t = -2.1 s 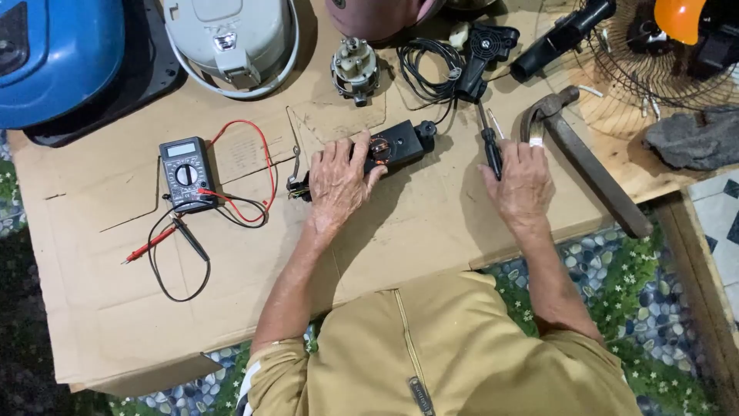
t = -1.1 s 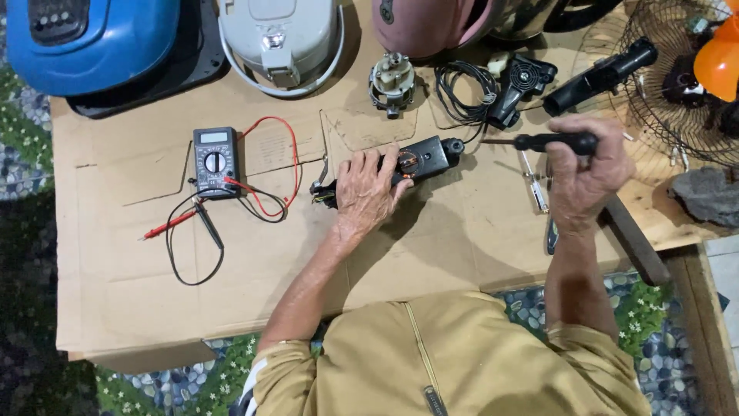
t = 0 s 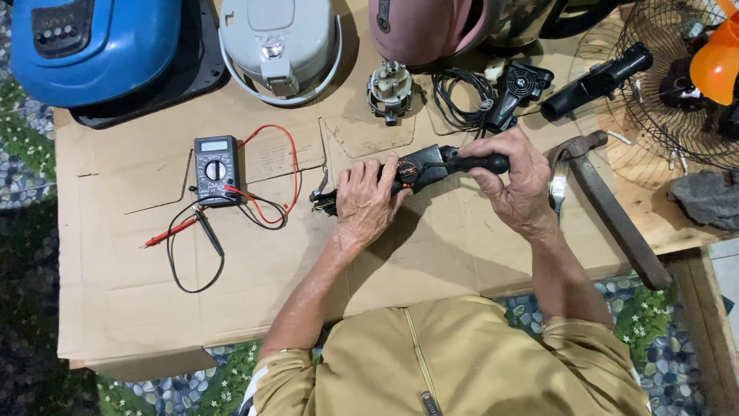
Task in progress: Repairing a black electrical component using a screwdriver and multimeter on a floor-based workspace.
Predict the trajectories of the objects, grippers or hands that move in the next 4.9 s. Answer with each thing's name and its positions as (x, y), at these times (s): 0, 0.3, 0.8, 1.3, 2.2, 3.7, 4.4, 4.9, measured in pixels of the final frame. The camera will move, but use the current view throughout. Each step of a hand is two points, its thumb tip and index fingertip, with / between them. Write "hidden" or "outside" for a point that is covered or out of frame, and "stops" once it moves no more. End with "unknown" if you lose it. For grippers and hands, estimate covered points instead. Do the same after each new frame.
black-handled screwdriver: (464, 164) (460, 165) (480, 147) (451, 160) (443, 156) (467, 163) (470, 159) (456, 152)
right hand: (468, 170)/(474, 149) (455, 172)/(463, 149) (488, 140)/(512, 116) (445, 162)/(455, 149) (454, 163)/(433, 141) (466, 172)/(480, 150) (476, 164)/(484, 154) (454, 157)/(461, 139)

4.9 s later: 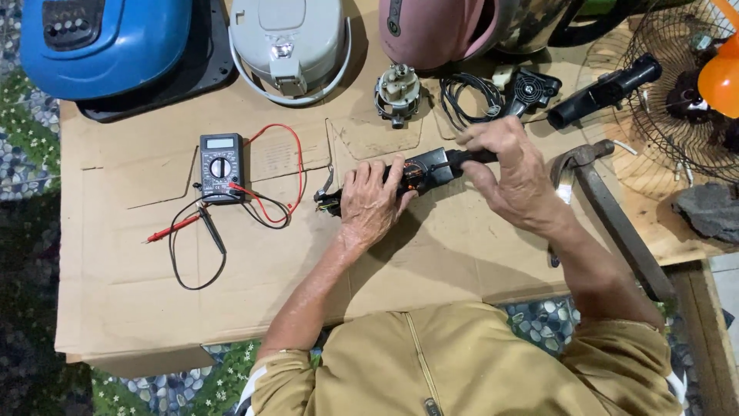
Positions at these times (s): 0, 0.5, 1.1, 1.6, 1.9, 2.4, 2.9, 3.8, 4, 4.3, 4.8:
black-handled screwdriver: (462, 158) (455, 161) (458, 172) (460, 171) (456, 173) (456, 171) (474, 183) (470, 172) (470, 172) (478, 173) (479, 178)
left hand: (410, 190)/(399, 156) (412, 187)/(399, 155) (411, 189)/(401, 155) (411, 187)/(399, 155) (411, 188)/(399, 154) (411, 192)/(400, 157) (411, 192)/(400, 158) (407, 191)/(398, 159) (409, 194)/(399, 159) (398, 202)/(383, 158) (391, 205)/(380, 171)
right hand: (460, 163)/(467, 145) (452, 170)/(448, 146) (446, 178)/(441, 163) (465, 175)/(455, 162) (451, 185)/(458, 162) (444, 182)/(450, 161) (463, 187)/(481, 177) (459, 173)/(481, 163) (461, 174)/(478, 163) (473, 173)/(493, 162) (473, 180)/(493, 170)

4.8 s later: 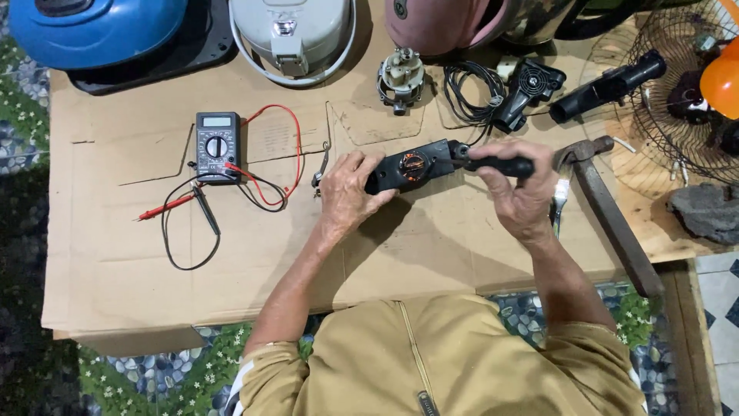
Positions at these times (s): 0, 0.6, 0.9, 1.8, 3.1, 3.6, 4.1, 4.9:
black-handled screwdriver: (485, 164) (491, 171) (488, 169) (490, 169) (419, 189) (422, 183) (428, 178) (484, 163)
right hand: (478, 166)/(499, 156) (479, 173)/(500, 167) (476, 168)/(499, 161) (477, 168)/(500, 160) (407, 195)/(421, 184) (408, 188)/(423, 177) (414, 184)/(430, 172) (478, 165)/(504, 147)

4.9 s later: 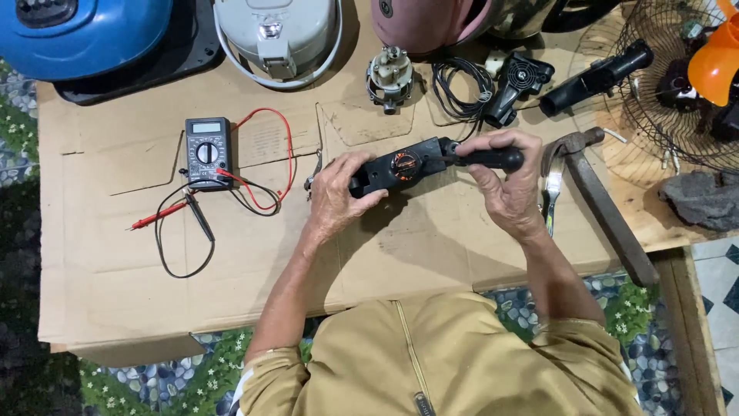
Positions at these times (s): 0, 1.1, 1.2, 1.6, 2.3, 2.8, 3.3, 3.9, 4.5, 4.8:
black fan control housing with orange dial: (394, 169) (400, 175) (400, 176) (402, 184) (392, 141) (388, 140) (394, 152) (397, 168) stops
black-handled screwdriver: (475, 158) (457, 171) (456, 167) (468, 171) (458, 113) (500, 104) (476, 140) (476, 160) (460, 164) (448, 163)
left hand: (386, 192)/(375, 155) (382, 193)/(378, 163) (378, 199)/(378, 166) (384, 211)/(389, 176) (380, 153)/(373, 125) (372, 129)/(372, 122) (388, 169)/(383, 135) (393, 191)/(388, 151) stops
right hand: (469, 161)/(494, 142) (494, 179)/(489, 173) (492, 179)/(491, 172) (476, 175)/(485, 179) (485, 110)/(480, 109) (519, 106)/(515, 106) (487, 149)/(486, 130) (489, 170)/(491, 153) (482, 168)/(474, 169) (473, 170)/(474, 175)

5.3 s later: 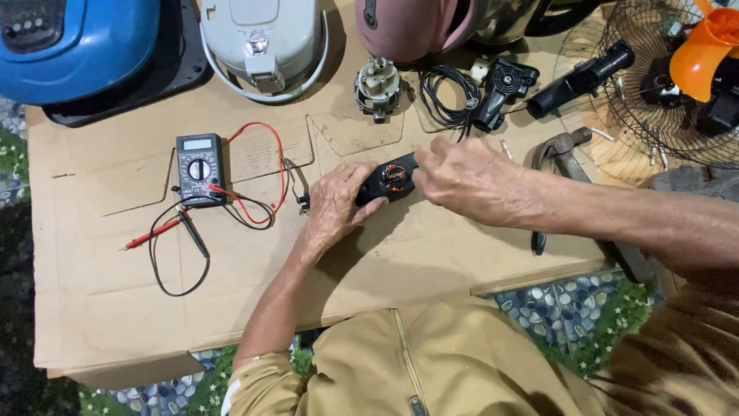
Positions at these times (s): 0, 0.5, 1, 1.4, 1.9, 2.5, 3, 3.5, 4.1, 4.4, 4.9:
black-handled screwdriver: (419, 174) (421, 173) (425, 166) (426, 170) (429, 169) (424, 171) (424, 178) (423, 172) (431, 178) (448, 166) (448, 170)
right hand: (442, 178)/(440, 174) (453, 183)/(442, 173) (448, 170)/(448, 162) (449, 157)/(452, 160) (459, 166)/(453, 161) (447, 170)/(453, 168) (445, 184)/(448, 187) (458, 174)/(447, 172) (455, 191)/(448, 190) (459, 167)/(464, 162) (473, 175)/(476, 180)

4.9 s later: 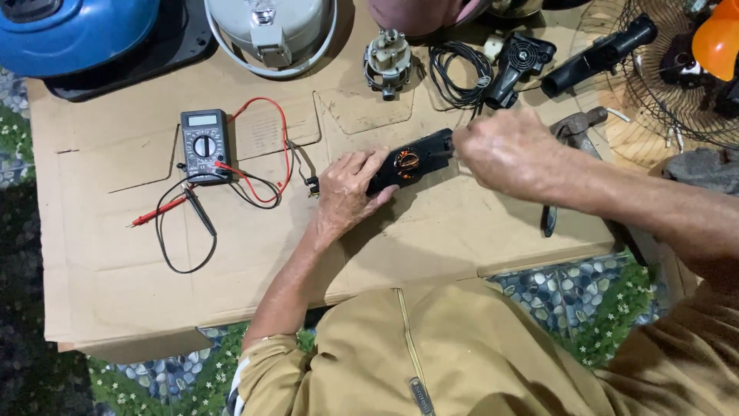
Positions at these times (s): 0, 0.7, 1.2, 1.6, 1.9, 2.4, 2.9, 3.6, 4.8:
black fan control housing with orange dial: (398, 166) (398, 166) (395, 164) (396, 167) (396, 167) (396, 166) (391, 171) (394, 162) (375, 181)
black-handled screwdriver: (456, 148) (456, 148) (447, 152) (458, 151) (451, 153) (468, 146) (409, 166) (378, 189) hidden
left hand: (392, 184)/(387, 151) (383, 185)/(371, 153) (379, 185)/(358, 155) (381, 187)/(360, 161) (381, 186)/(360, 162) (382, 185)/(362, 162) stops
right hand: (482, 154)/(485, 159) (478, 154)/(484, 154) (472, 158)/(474, 162) (471, 153)/(485, 156) (480, 158)/(480, 157) (480, 149)/(500, 157) (424, 166)/(430, 159) (409, 199)/(410, 199) (395, 169)/(391, 169)

